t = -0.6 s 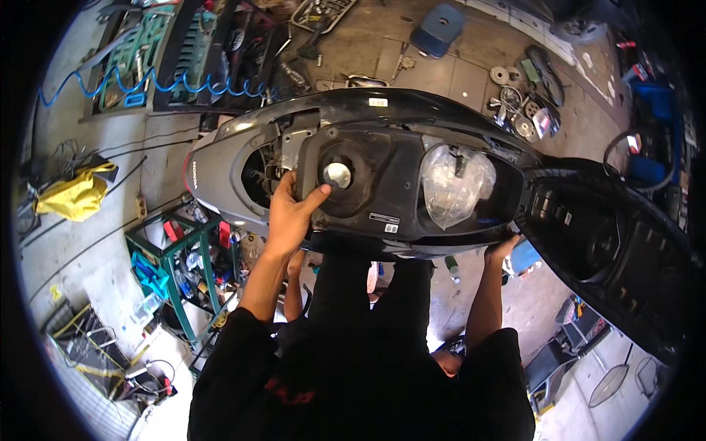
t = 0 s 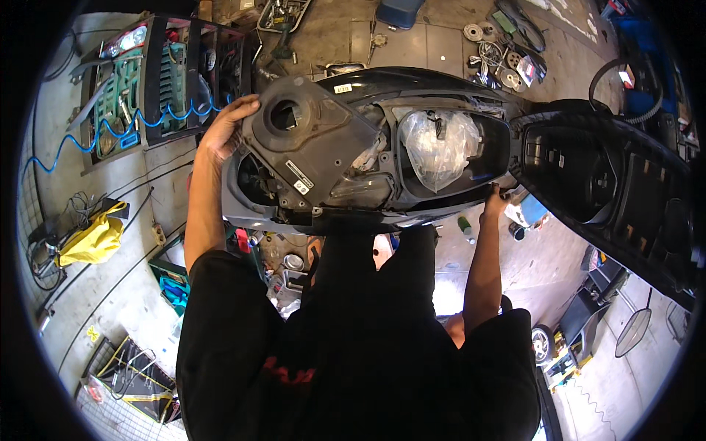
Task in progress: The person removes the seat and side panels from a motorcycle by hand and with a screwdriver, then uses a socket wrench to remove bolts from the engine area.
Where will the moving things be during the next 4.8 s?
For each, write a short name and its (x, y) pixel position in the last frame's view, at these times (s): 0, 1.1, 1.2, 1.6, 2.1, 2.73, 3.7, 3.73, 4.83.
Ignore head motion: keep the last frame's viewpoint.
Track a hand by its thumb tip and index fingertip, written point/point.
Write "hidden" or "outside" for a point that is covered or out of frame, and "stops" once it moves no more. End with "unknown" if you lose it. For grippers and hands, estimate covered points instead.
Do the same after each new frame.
dark grey plastic fuel tank cover: (309, 135) (314, 154) (307, 151) (304, 139) (306, 145) (308, 147) stops
left hand: (255, 99)/(261, 98) (332, 225)/(342, 215) (318, 225)/(327, 214) (324, 210)/(329, 189) (355, 186)/(358, 174) (371, 188)/(371, 173) (386, 194)/(388, 188) (385, 195)/(387, 189) (376, 216)/(376, 208)
right hand: (496, 182)/(505, 190) (409, 215)/(413, 210) (406, 214)/(411, 207) (361, 186)/(359, 178) (370, 181)/(374, 169) (390, 180)/(387, 170) (416, 217)/(421, 212) (414, 217)/(419, 211) (397, 196)/(397, 190)

